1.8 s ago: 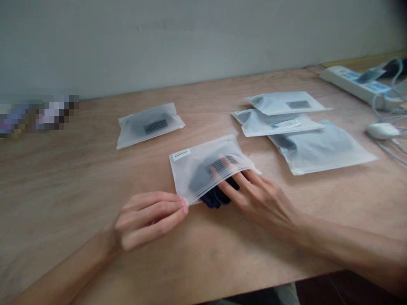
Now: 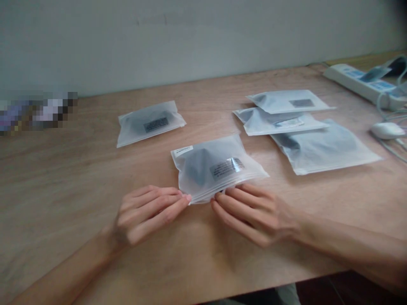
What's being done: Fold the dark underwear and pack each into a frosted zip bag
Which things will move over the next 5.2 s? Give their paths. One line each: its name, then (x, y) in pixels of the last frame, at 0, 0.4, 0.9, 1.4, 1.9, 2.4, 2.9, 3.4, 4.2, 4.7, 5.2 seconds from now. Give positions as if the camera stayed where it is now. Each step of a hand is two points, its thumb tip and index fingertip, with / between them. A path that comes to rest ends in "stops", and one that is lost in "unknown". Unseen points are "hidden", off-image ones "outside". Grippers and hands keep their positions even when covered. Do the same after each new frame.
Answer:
frosted zip bag: (215, 167) (216, 168) (217, 168) (212, 162) (201, 154) (197, 165) (165, 162) (139, 146) stops
dark navy underwear: (207, 168) (209, 167) (208, 167) (207, 161) (196, 152) (194, 161) (164, 164) (137, 146) hidden hidden hidden
left hand: (174, 209)/(188, 203) (179, 207)/(188, 203) (177, 205)/(186, 204) (169, 189)/(181, 189) (161, 178)/(170, 180) (167, 192)/(168, 199) (160, 181)/(182, 163) (135, 162)/(152, 144) unknown
right hand: (229, 214)/(215, 205) (216, 227)/(202, 210) (203, 231)/(192, 213) (222, 196)/(217, 196) (247, 167)/(247, 171) (241, 176)/(237, 175) (228, 188)/(209, 174) (227, 189)/(211, 175) (226, 205)/(213, 166) (226, 197)/(212, 166) (238, 161)/(237, 135)

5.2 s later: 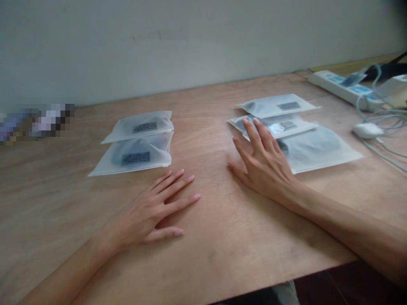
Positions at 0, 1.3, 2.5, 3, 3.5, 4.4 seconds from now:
frosted zip bag: (272, 127) (254, 141) (221, 169) (205, 169) stops
left hand: (182, 229)/(198, 197) (182, 229)/(198, 197) (185, 232)/(199, 205) (169, 197)/(166, 201) (165, 188)/(168, 190) (196, 195)/(199, 193)
right hand: (232, 164)/(229, 139) (246, 169)/(232, 161) (224, 189)/(205, 180) (235, 181)/(234, 182) (238, 185)/(239, 189) (239, 186)/(247, 189)

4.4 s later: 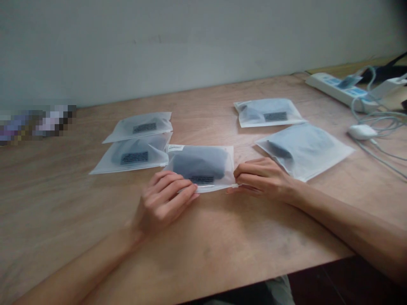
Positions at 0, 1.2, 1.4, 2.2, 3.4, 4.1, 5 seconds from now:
frosted zip bag: (200, 167) (194, 168) (196, 167) (198, 164) (204, 163) stops
dark navy underwear: hidden hidden hidden hidden (203, 164) (204, 182) (207, 207)
left hand: (193, 193)/(196, 191) (223, 189)/(226, 191) (214, 188)/(217, 189) (168, 187)/(166, 191) (182, 195)/(185, 188) (182, 189)/(189, 175) (178, 196)/(193, 171)

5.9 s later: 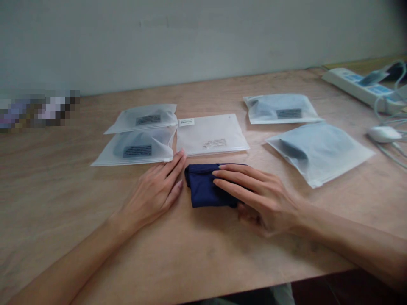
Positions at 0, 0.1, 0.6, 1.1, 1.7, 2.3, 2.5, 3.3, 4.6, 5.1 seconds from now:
dark navy underwear: (216, 185) (216, 184) (223, 186) (222, 179) (216, 180) (210, 184) (212, 177) (207, 181) (208, 191) (216, 226)
left hand: (181, 181)/(188, 158) (182, 181)/(187, 158) (180, 183)/(188, 167) (196, 241)/(209, 211) (177, 203)/(181, 194) (169, 198)/(193, 189) (161, 191)/(176, 192) (164, 170)/(160, 169) (121, 199)/(133, 208) (154, 193)/(170, 201)
right hand: (238, 205)/(217, 183) (238, 197)/(219, 181) (242, 160)/(239, 147) (223, 200)/(219, 185) (251, 163)/(256, 140) (252, 176)/(254, 140) (265, 159)/(263, 129) (262, 146)/(261, 144) (277, 154)/(261, 154) (292, 219)/(250, 232)

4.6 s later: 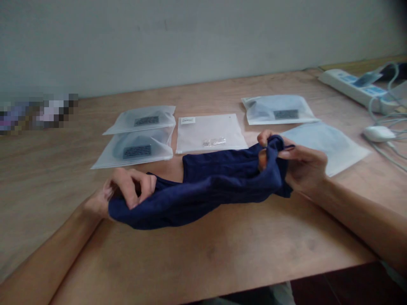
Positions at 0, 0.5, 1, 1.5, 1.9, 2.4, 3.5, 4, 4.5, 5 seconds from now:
dark navy underwear: (207, 191) (214, 225) (212, 213) (209, 209) (209, 209) (209, 209) (209, 209) (208, 203) stops
left hand: (121, 201)/(133, 209) (154, 194)/(170, 202) (179, 201)/(185, 188) (178, 243)/(195, 189) (180, 231)/(194, 186) (176, 226)/(190, 184) (173, 232)/(187, 190) (171, 270)/(152, 242) (174, 248)/(149, 249) (166, 248)/(154, 260)
right hand: (274, 154)/(259, 154) (289, 217)/(249, 231) (233, 185)/(227, 174) (233, 218)/(213, 170) (234, 233)/(211, 177) (237, 227)/(213, 178) (238, 217)/(219, 178) (253, 261)/(253, 237) (255, 242)/(257, 237) (262, 242)/(260, 242)

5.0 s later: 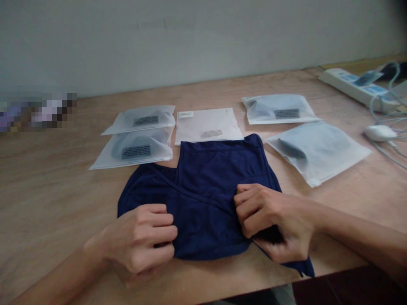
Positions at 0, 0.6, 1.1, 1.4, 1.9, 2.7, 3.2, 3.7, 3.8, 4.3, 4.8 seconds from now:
dark navy underwear: (209, 204) (212, 220) (211, 230) (211, 223) (204, 197) (207, 191) (210, 186) stops
left hand: (166, 250)/(154, 263) (160, 277)/(162, 267) (141, 291)/(154, 275) (137, 226)/(149, 208) (151, 175)/(150, 165) (176, 209)/(192, 185) (174, 221)/(191, 193) (175, 221)/(192, 193) (175, 222)/(193, 193) (173, 220)/(190, 190) (168, 216)/(191, 197)
right hand: (263, 243)/(262, 244) (280, 249)/(254, 259) outside/(288, 266) (279, 233)/(277, 239) (252, 164)/(245, 160) (235, 195)/(217, 175) (241, 183)/(223, 162) (264, 163)/(241, 140) (255, 175)/(234, 152) (234, 178)/(227, 152) unknown

